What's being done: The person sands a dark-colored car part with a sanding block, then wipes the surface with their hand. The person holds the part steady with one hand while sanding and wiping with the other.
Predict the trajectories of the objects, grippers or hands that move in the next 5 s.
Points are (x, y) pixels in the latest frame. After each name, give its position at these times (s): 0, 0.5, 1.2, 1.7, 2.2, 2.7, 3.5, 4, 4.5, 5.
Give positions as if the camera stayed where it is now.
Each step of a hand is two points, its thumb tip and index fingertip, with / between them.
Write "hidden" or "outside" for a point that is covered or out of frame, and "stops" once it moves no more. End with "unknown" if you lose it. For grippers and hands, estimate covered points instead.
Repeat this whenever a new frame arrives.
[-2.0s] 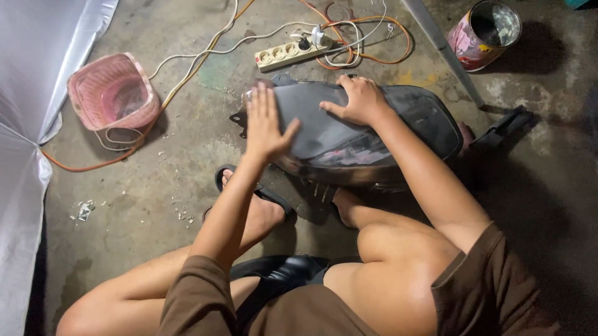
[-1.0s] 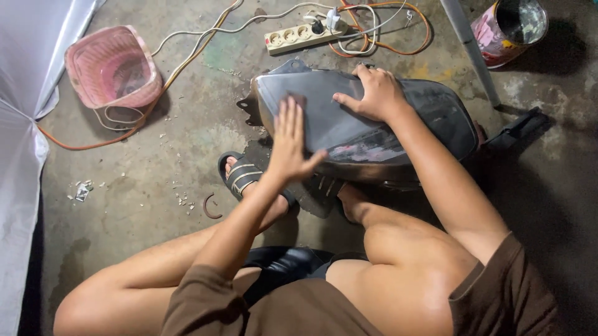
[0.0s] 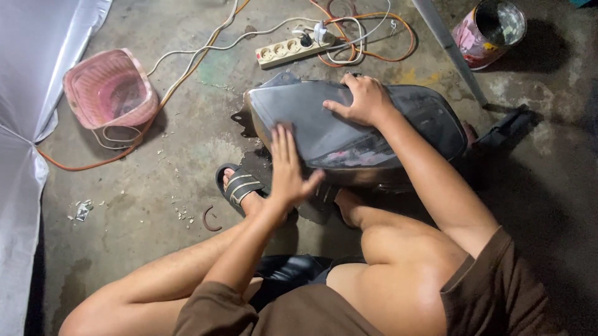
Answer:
small brown sanding block: (283, 130) (264, 103) (279, 116) (263, 94) (273, 128) (253, 90) hidden hidden hidden hidden
left hand: (326, 173)/(289, 132) (309, 133)/(270, 102) (318, 159)/(285, 118) (298, 128)/(267, 94) (311, 161)/(281, 127) (286, 110)/(254, 82) (287, 111)/(256, 85) (294, 128)/(259, 101) (281, 103)/(245, 81) (308, 162)/(271, 128)

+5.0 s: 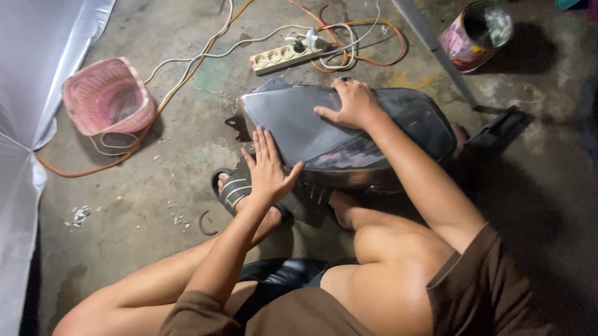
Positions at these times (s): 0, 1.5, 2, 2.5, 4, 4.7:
left hand: (304, 164)/(267, 132) (285, 124)/(255, 85) (302, 150)/(270, 108) (298, 153)/(261, 117) (290, 144)/(250, 121) (306, 159)/(271, 128)

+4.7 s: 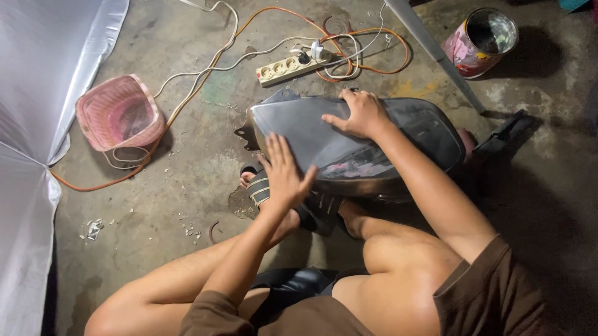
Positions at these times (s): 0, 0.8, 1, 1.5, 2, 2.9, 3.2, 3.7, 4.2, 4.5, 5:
left hand: (317, 168)/(282, 137) (303, 144)/(272, 116) (288, 119)/(254, 98) (298, 135)/(272, 106) (320, 172)/(294, 135) (336, 158)/(313, 115) (302, 124)/(272, 93) (282, 118)/(250, 92) (307, 127)/(279, 94) (377, 167)/(358, 123) (378, 159)/(355, 116)
right hand: (325, 119)/(343, 100) (326, 120)/(344, 100) (327, 119)/(344, 100) (325, 119)/(344, 100) (325, 120)/(344, 99) (324, 118)/(342, 98) (324, 115)/(342, 98) (325, 112)/(342, 96) (325, 113)/(342, 97) (335, 96)/(341, 98) (335, 95)/(341, 105)

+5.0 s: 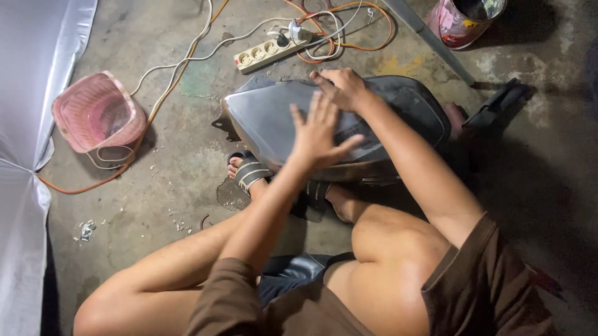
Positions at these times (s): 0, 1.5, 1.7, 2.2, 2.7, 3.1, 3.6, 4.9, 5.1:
dark gray fuel tank: (338, 129) (330, 127) stops
small brown sanding block: (322, 79) (367, 66) (359, 72) (362, 72) (366, 72) stops
left hand: (362, 141)/(337, 98) (306, 112)/(281, 75) (281, 106)/(248, 75) (288, 110)/(265, 78) (343, 127)/(323, 90) (238, 98)/(208, 80) (344, 155)/(330, 113) (271, 120)/(247, 89) (313, 171)/(300, 123)
right hand: (314, 77)/(322, 88) (351, 66)/(361, 58) (343, 71)/(355, 65) (347, 70)/(356, 66) (350, 66)/(358, 68) stops

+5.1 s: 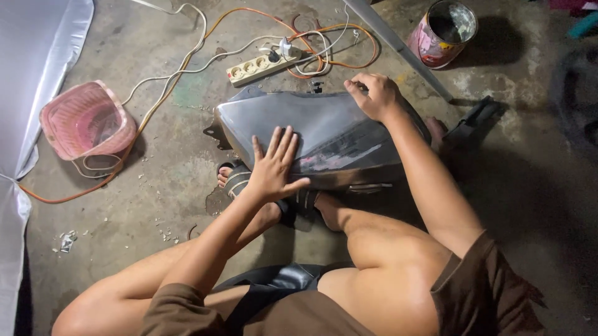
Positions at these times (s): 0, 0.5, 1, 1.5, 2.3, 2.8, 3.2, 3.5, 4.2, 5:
left hand: (309, 182)/(296, 136) (312, 179)/(301, 134) (318, 168)/(297, 125) (289, 133)/(259, 99) (291, 137)/(262, 103) (308, 164)/(286, 126) (334, 137)/(310, 100) (320, 136)/(303, 101) (326, 146)/(310, 110) (301, 136)/(280, 103)

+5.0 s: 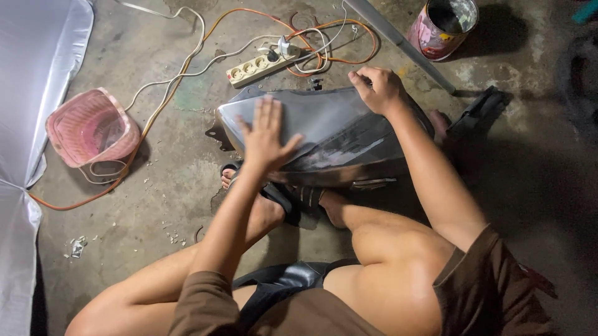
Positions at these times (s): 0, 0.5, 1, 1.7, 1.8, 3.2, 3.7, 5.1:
left hand: (300, 135)/(278, 101) (332, 149)/(304, 109) (294, 132)/(261, 101) (268, 117)/(234, 94) (286, 125)/(254, 96) (328, 148)/(299, 114) (252, 127)/(220, 106) (323, 138)/(307, 103)

